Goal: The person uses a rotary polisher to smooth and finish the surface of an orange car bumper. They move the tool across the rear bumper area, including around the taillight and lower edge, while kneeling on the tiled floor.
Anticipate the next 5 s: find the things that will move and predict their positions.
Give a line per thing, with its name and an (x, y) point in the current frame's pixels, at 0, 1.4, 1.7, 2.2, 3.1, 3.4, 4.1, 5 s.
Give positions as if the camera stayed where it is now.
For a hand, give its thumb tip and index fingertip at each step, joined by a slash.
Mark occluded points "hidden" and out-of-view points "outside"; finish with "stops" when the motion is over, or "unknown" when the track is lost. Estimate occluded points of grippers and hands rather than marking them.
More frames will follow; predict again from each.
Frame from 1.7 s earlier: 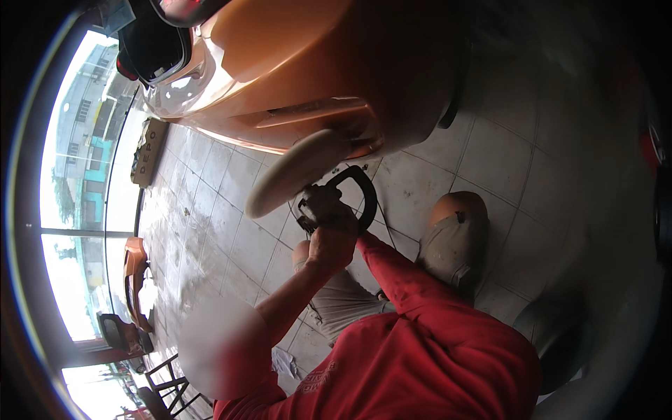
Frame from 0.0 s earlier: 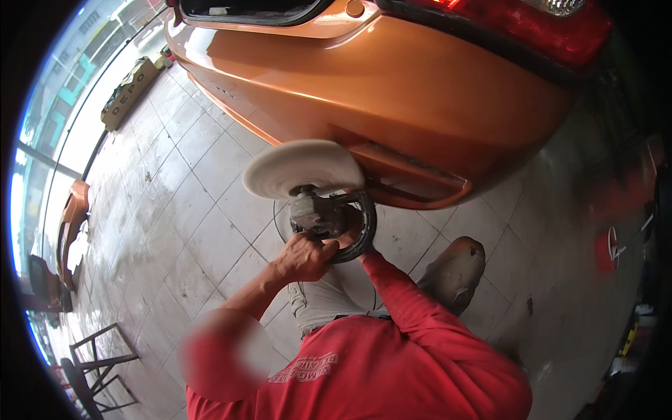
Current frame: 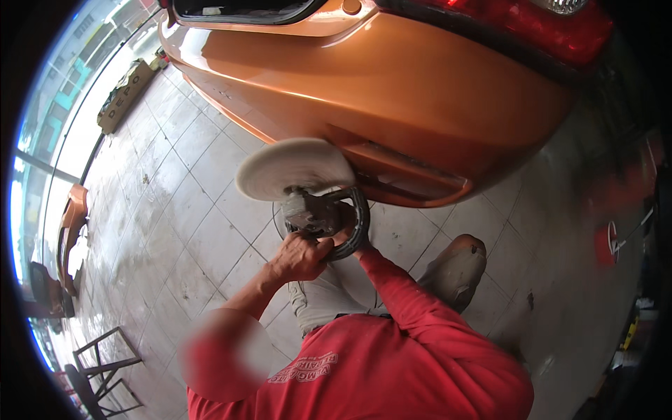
rotary polisher with white pad: (307, 207) (225, 150) (272, 177) (214, 146) (304, 194) (296, 198) (254, 178) (322, 213)
left hand: (321, 259)/(322, 249) (252, 177)/(235, 182) (284, 227)/(273, 222) (228, 179)/(215, 179) (321, 241)/(309, 242) (319, 245)/(310, 240) (273, 204)/(263, 203) (312, 264)/(315, 258)
right hand: (320, 232)/(325, 210) (249, 191)/(263, 167) (283, 217)/(292, 187) (442, 182)/(471, 147) (467, 159)/(514, 79) (491, 187)/(536, 99) (266, 226)/(286, 192) (308, 230)/(303, 215)

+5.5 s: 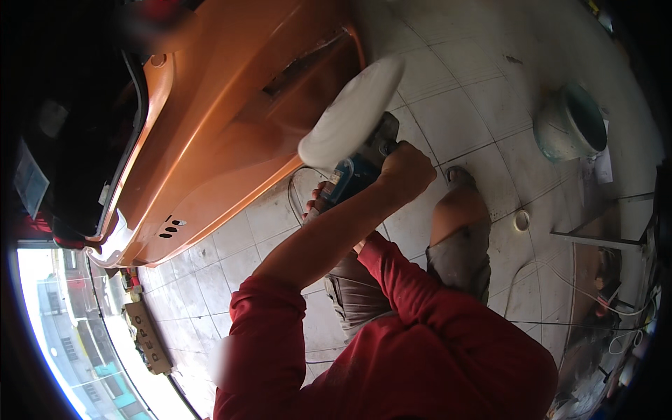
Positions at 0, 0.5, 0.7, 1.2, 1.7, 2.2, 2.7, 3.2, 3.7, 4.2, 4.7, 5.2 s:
rotary polisher with white pad: (368, 145) (332, 181) (359, 154) (317, 186) (357, 125) (270, 212) (333, 185) (345, 181) (344, 182) (333, 177) (267, 210) (330, 153)
left hand: (413, 179)/(409, 180) (387, 203)/(384, 204) (408, 182)/(405, 183) (377, 212)/(369, 209) (425, 165)/(410, 157) (345, 227)/(332, 231) (388, 206)/(383, 207) (392, 203)/(391, 201) (396, 199)/(393, 200) (385, 203)/(382, 201) (333, 238)/(329, 215) (383, 204)/(373, 195)
right hand: (345, 189)/(318, 188) (335, 220)/(306, 232) (347, 198)/(316, 203) (330, 231)/(308, 236) (372, 171)/(350, 175) (302, 239)/(288, 246) (323, 230)/(302, 234) (329, 223)/(312, 227) (322, 225)/(310, 233) (348, 209)/(324, 217) (312, 221)/(293, 227) (344, 203)/(326, 205)

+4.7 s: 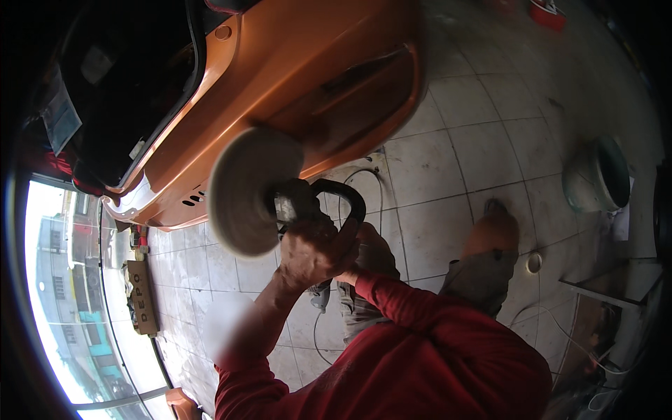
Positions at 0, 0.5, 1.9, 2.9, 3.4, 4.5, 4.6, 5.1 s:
rotary polisher with white pad: (294, 204) (363, 163) (210, 215) (393, 91) (423, 74) (257, 196) (231, 210) (316, 167)
left hand: (353, 241)/(355, 219) (405, 219)/(397, 209) (212, 263)/(222, 248) (467, 139)/(435, 128) (504, 118)/(485, 110) (304, 230)/(278, 227) (268, 242)/(249, 242) (353, 233)/(326, 224)
right hand: (332, 224)/(312, 225) (365, 212)/(347, 211) (247, 246)/(257, 212) (409, 159)/(397, 140) (439, 140)/(419, 133) (299, 232)/(299, 203) (273, 242)/(277, 212) (341, 216)/(340, 191)

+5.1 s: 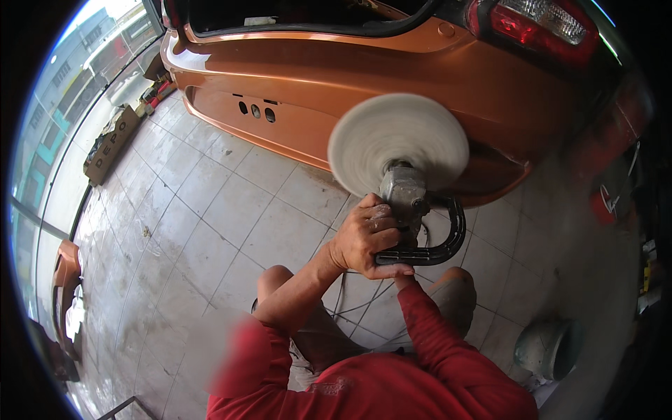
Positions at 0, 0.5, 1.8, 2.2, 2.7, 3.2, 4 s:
rotary polisher with white pad: (403, 189) (275, 151) (393, 208) (377, 178) (528, 190) (337, 193) (296, 169)
left hand: (406, 266)/(392, 242) (281, 197)/(268, 187) (415, 279)/(409, 265) (407, 253)/(387, 232) (543, 272)/(537, 251) (359, 236)/(343, 228) (299, 198)/(290, 193)
right hand: (377, 239)/(388, 218) (287, 200)/(305, 175) (364, 252)/(359, 234) (358, 252)/(371, 213) (495, 261)/(487, 236) (341, 257)/(354, 225) (300, 221)/(320, 196)

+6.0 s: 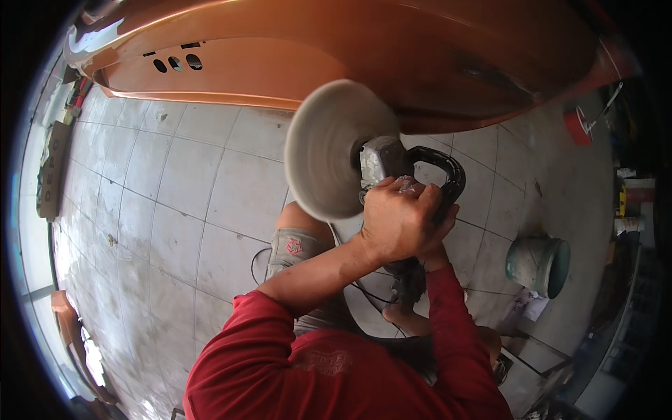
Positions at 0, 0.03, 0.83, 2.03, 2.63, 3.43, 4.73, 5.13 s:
rotary polisher with white pad: (380, 166) (378, 165) (374, 164) (474, 173) (373, 169) (294, 164) (369, 177) (434, 183)
left hand: (446, 209)/(425, 202) (443, 209)/(424, 202) (419, 162)/(398, 160) (521, 177)/(500, 178) (402, 209)/(390, 197) (287, 158)/(278, 159) (367, 190)/(360, 188) (434, 193)/(426, 193)
right hand: (383, 221)/(393, 187) (380, 219)/(390, 185) (394, 224)/(399, 203) (484, 235)/(488, 213) (397, 222)/(407, 182) (319, 187)/(320, 147) (392, 200)/(395, 168) (453, 209)/(454, 173)

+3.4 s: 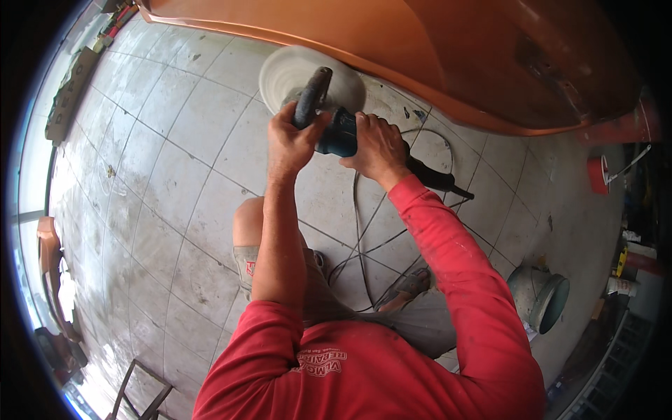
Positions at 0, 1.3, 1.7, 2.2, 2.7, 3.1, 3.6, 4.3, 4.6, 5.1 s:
rotary polisher with white pad: (330, 126) (405, 160) (466, 185) (507, 194) (525, 151) (523, 147) (428, 147) (406, 148) (455, 149) (530, 151)
left hand: (327, 115)/(316, 115) (403, 171)/(395, 167) (466, 194)/(458, 191) (512, 203)/(506, 197) (523, 244)/(546, 216) (509, 217)/(520, 207) (440, 200)/(437, 194) (435, 210)/(431, 201) (471, 210)/(472, 200) (558, 234)/(565, 223)
right hand: (347, 159)/(360, 118) (419, 192)/(431, 160) (476, 218)/(485, 182) (503, 220)/(521, 190) (461, 181)/(477, 156) (479, 175)/(463, 146) (389, 172)/(377, 166) (366, 181)/(347, 173) (418, 178)/(393, 163) (499, 201)/(482, 186)

